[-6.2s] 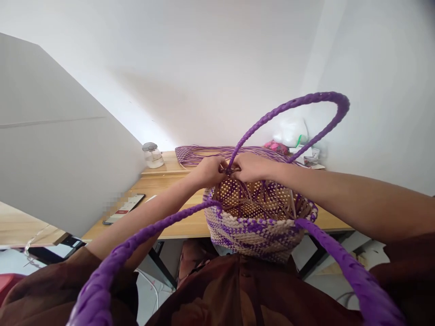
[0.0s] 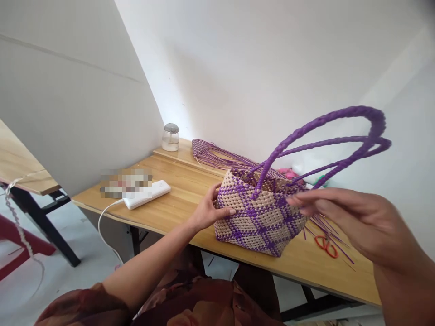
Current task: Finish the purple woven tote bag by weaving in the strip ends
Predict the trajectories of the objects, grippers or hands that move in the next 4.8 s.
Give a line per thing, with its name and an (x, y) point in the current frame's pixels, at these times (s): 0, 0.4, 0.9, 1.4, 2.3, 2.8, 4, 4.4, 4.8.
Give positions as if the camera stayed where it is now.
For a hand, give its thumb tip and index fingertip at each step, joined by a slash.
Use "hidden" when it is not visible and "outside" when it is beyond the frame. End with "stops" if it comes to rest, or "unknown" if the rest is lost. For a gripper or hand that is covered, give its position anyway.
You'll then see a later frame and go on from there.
purple and beige woven tote bag: (260, 214) (264, 209) (263, 212) (264, 212) (264, 226) (263, 224) (287, 239) (293, 227) (301, 236)
left hand: (235, 211)/(226, 183) (249, 183)/(237, 163) (242, 181)/(228, 170) (243, 181)/(229, 171) (322, 116)/(324, 111) (342, 100)/(353, 104) (360, 88)/(372, 82) (373, 90)/(392, 81) (369, 90)/(390, 77)

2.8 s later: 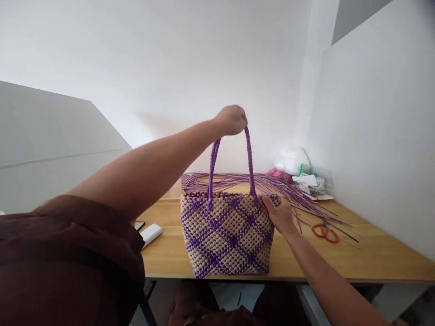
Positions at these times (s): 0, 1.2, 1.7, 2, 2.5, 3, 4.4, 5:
purple and beige woven tote bag: (229, 234) (239, 239) (243, 227) (248, 232) (236, 217) (249, 226) (395, 279) hidden
left hand: (240, 125)/(247, 125) (241, 118)/(250, 110) (246, 118)/(257, 107) (243, 119)/(254, 106) (236, 109)/(243, 105) (257, 106)/(236, 109) outside/(416, 133) unknown
right hand: (262, 195)/(269, 205) (218, 197)/(231, 201) (224, 197)/(237, 198) (232, 196)/(238, 196) (283, 162)/(281, 173) (310, 181)/(306, 192) outside unknown

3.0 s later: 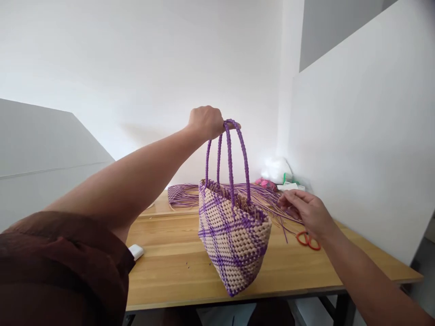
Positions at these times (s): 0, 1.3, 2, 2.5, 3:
purple and beige woven tote bag: (233, 235) (348, 271) hidden hidden outside
left hand: (236, 125)/(219, 127) (382, 147)/(350, 150) unknown
right hand: (282, 190)/(280, 200) (376, 185)/(371, 198) unknown

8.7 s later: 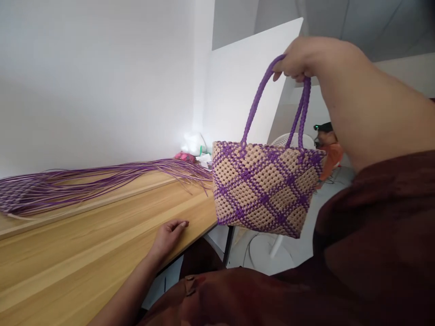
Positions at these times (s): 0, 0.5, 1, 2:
purple and beige woven tote bag: (264, 187) (335, 176) (328, 191) (153, 186)
left hand: (188, 223)/(190, 225) (187, 223)/(188, 224) (188, 221)/(190, 223) (133, 221)/(116, 220)
right hand: (271, 70)/(286, 83) (365, 60)/(382, 67) (321, 90)/(338, 95) (144, 116)/(149, 111)

